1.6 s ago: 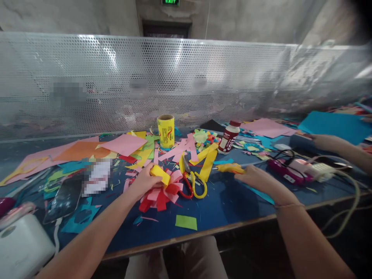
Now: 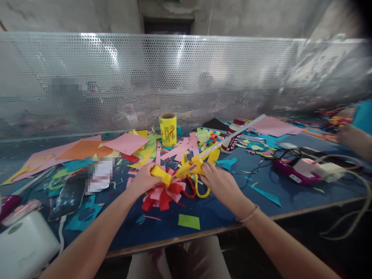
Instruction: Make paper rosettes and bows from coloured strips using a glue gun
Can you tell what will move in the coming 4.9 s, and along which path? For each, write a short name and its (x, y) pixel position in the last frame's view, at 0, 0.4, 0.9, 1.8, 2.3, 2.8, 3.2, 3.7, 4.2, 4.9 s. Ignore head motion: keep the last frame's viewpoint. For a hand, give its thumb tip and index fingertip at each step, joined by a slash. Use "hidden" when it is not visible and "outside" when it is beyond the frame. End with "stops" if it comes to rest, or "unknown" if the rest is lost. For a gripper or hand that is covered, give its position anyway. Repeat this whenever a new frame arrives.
yellow hot glue gun: (191, 167) (194, 169) (193, 167) (240, 163) (263, 152) (254, 154) (264, 161) stops
left hand: (160, 179)/(161, 171) (161, 179)/(161, 171) (161, 179)/(161, 171) (172, 188)/(177, 187) (170, 192)/(181, 192) (171, 193)/(180, 194) (173, 195)/(183, 191) (165, 191)/(178, 192) (168, 182)/(178, 184) (189, 162)/(191, 162)
right hand: (202, 173)/(200, 169) (206, 174)/(204, 173) (207, 173)/(204, 171) (231, 175)/(244, 168) (255, 161)/(268, 158) (256, 157)/(260, 157) (229, 158)/(225, 158) (197, 195)/(185, 187) (213, 180)/(205, 171) (222, 169)/(210, 163)

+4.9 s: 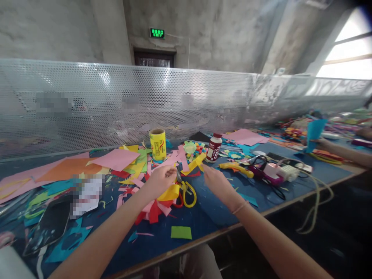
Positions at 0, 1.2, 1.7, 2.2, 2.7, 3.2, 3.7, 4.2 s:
yellow hot glue gun: (235, 167) (234, 153) (217, 162) (213, 169) (214, 168) (212, 170) (220, 159) (216, 165)
yellow paper strip: (189, 167) (164, 149) (163, 154) (164, 155) (164, 156) (163, 155) (170, 158) (170, 155)
left hand: (177, 173)/(179, 173) (173, 161)/(172, 161) (172, 160)/(172, 160) (172, 163)/(173, 163) (173, 163)/(173, 163) (172, 162)/(172, 161) (175, 164)/(175, 165) (173, 158)/(172, 161)
right hand: (206, 177)/(197, 173) (235, 155)/(237, 154) (208, 168)/(212, 166) (212, 174)/(213, 173) (213, 172)/(214, 172) (213, 173)/(213, 172) (213, 164)/(218, 162) (214, 163)/(217, 159)

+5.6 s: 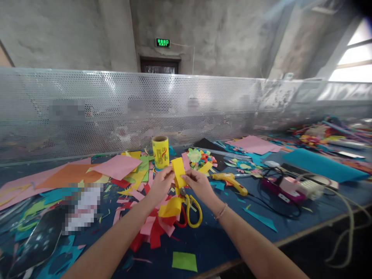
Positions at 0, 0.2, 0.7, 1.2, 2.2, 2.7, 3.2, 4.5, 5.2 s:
yellow paper strip: (179, 172) (179, 173) (183, 179) (189, 186) (189, 184) (174, 172) (170, 170) (177, 179) (177, 179)
left hand: (177, 173)/(182, 170) (176, 171)/(180, 175) (182, 174)/(178, 183) (187, 182)/(185, 191) (186, 180)/(180, 189) (174, 169)/(170, 176) (172, 171)/(172, 166) (177, 170)/(179, 170) (176, 171)/(178, 171)
right hand: (181, 175)/(183, 180) (181, 175)/(183, 180) (191, 171)/(189, 168) (189, 176)/(191, 177) (192, 175)/(195, 174) (217, 171)/(219, 168) (226, 182)/(227, 183) (206, 174)/(209, 170) (209, 173)/(211, 175)

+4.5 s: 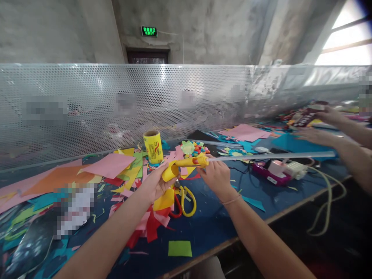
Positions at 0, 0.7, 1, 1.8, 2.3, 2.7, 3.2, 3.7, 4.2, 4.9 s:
yellow hot glue gun: (194, 162) (194, 162) (194, 163) (200, 158) (199, 157) (200, 156) (197, 157) (195, 159) (198, 156) (201, 158)
left hand: (169, 164)/(172, 163) (168, 165)/(171, 164) (168, 165)/(171, 164) (175, 170)/(174, 173) (174, 169)/(172, 174) (171, 166)/(164, 174) (171, 166)/(163, 174) (170, 165)/(161, 172) (173, 167)/(167, 174) (173, 166)/(167, 174)
right hand: (198, 164)/(201, 161) (201, 164)/(203, 165) (201, 164)/(203, 166) (200, 162)/(203, 162) (202, 163)/(204, 168) (204, 161)/(205, 166) (202, 163)/(203, 169) (202, 164)/(203, 168) (203, 163)/(204, 168) (201, 163)/(203, 163)

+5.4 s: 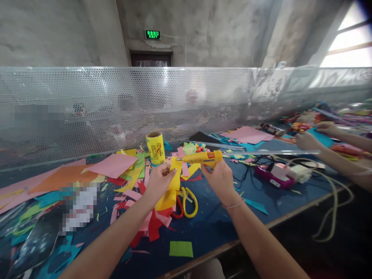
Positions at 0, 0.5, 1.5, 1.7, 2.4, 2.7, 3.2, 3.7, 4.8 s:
yellow hot glue gun: (205, 157) (204, 157) (223, 162) (223, 164) (229, 166) stops
red and pink paper rosette: (152, 216) (152, 216) (152, 216) (152, 216) (152, 216) (150, 216) (152, 212) (149, 216) (147, 208)
yellow paper strip: (175, 174) (174, 173) (167, 163) (167, 164) (165, 154) (170, 156) (170, 161) (171, 161) (173, 161)
left hand: (178, 170)/(177, 173) (176, 168)/(173, 174) (171, 162)/(163, 163) (168, 161)/(162, 162) (161, 163)/(162, 163) (142, 212)/(160, 201) (159, 220)/(171, 213) (158, 217)/(168, 204) (138, 245)/(154, 216)
right hand: (203, 162)/(207, 162) (206, 164)/(207, 166) (224, 161)/(231, 167) (225, 161)/(228, 163) (170, 159)/(173, 155) (175, 158)/(176, 156) (174, 163)/(176, 161) stops

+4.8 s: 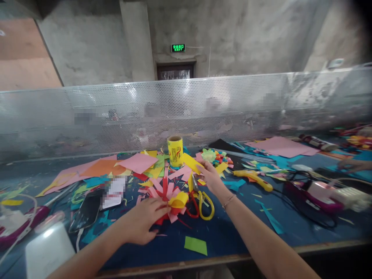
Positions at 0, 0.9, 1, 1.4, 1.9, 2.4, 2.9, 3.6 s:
red and pink paper rosette: (166, 201) (163, 195) (162, 196) (162, 200) (162, 198) (164, 195) (164, 191) (166, 189)
yellow paper strip: (192, 164) (194, 163) (194, 163) (192, 164) (188, 169) (195, 165) (189, 175) (189, 176)
left hand: (157, 231)/(172, 210) (153, 176)/(151, 176) (156, 180)/(152, 181) (156, 190)/(152, 186) (157, 190)/(151, 183) (156, 191)/(150, 172) (150, 194)/(139, 177) (152, 192)/(141, 176)
right hand: (195, 165)/(197, 164) (197, 164)/(200, 163) (197, 164)/(200, 163) (195, 165)/(198, 164) (191, 170)/(195, 166) (197, 166)/(200, 164) (188, 174)/(188, 171) (187, 179)/(186, 174)

